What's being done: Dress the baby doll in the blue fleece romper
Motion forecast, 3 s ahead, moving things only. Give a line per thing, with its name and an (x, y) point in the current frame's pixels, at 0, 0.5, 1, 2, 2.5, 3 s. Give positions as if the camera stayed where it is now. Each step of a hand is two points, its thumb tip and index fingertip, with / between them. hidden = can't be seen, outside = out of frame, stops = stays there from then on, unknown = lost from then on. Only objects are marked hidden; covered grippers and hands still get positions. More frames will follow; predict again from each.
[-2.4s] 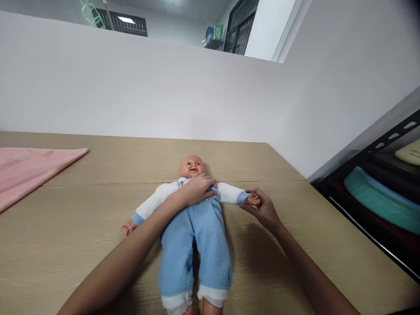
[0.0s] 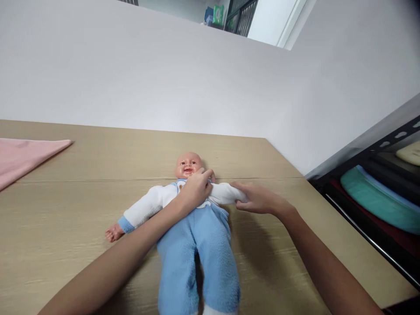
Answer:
left hand: (206, 183)/(214, 182) (213, 183)/(217, 180) (208, 181)/(208, 183) (164, 217)/(163, 221) (163, 209)/(164, 216) (154, 204)/(156, 201)
right hand: (237, 204)/(227, 192) (227, 205)/(224, 182) (234, 205)/(228, 194) (219, 205)/(219, 205) (221, 198)/(221, 200) (227, 196)/(228, 184)

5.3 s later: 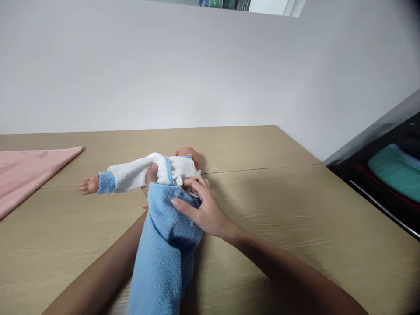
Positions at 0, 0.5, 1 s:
blue fleece romper: (167, 238) (168, 231) (162, 231)
right hand: (172, 201)/(177, 190) (180, 191)/(186, 193) (188, 202)/(192, 202)

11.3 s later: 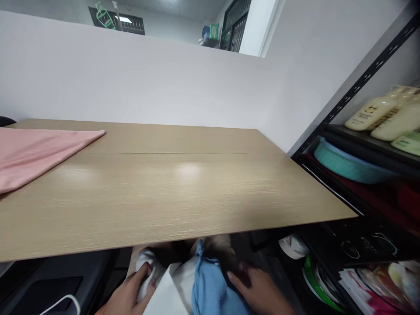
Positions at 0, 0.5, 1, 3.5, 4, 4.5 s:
baby doll: (174, 292) (170, 297) (170, 296) outside (183, 299) (170, 271)
blue fleece romper: (215, 290) (210, 292) (212, 295) (221, 282) stops
right hand: (231, 273)/(235, 278) (236, 298)/(239, 304) (237, 286)/(237, 290) outside/(185, 291) outside/(204, 285) (200, 239)/(201, 209)

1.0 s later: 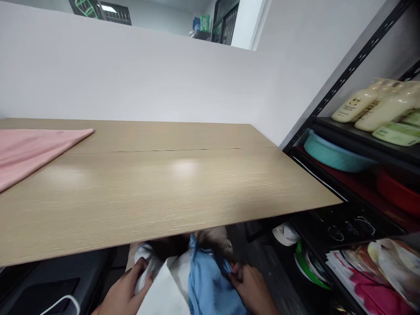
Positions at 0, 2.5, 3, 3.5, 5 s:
baby doll: (169, 289) (157, 309) (181, 289) (166, 263) (179, 165)
blue fleece romper: (211, 284) (219, 272) stops
right hand: (234, 275)/(234, 278) outside/(182, 282) outside/(201, 275) (195, 231)/(196, 203) (205, 167)/(206, 154)

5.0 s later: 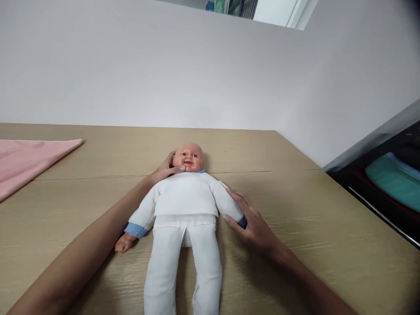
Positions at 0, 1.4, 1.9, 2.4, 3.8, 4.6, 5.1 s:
left hand: (187, 167)/(184, 151) outside outside/(147, 313) outside outside unknown
right hand: (226, 215)/(226, 190) (267, 272)/(270, 248) unknown

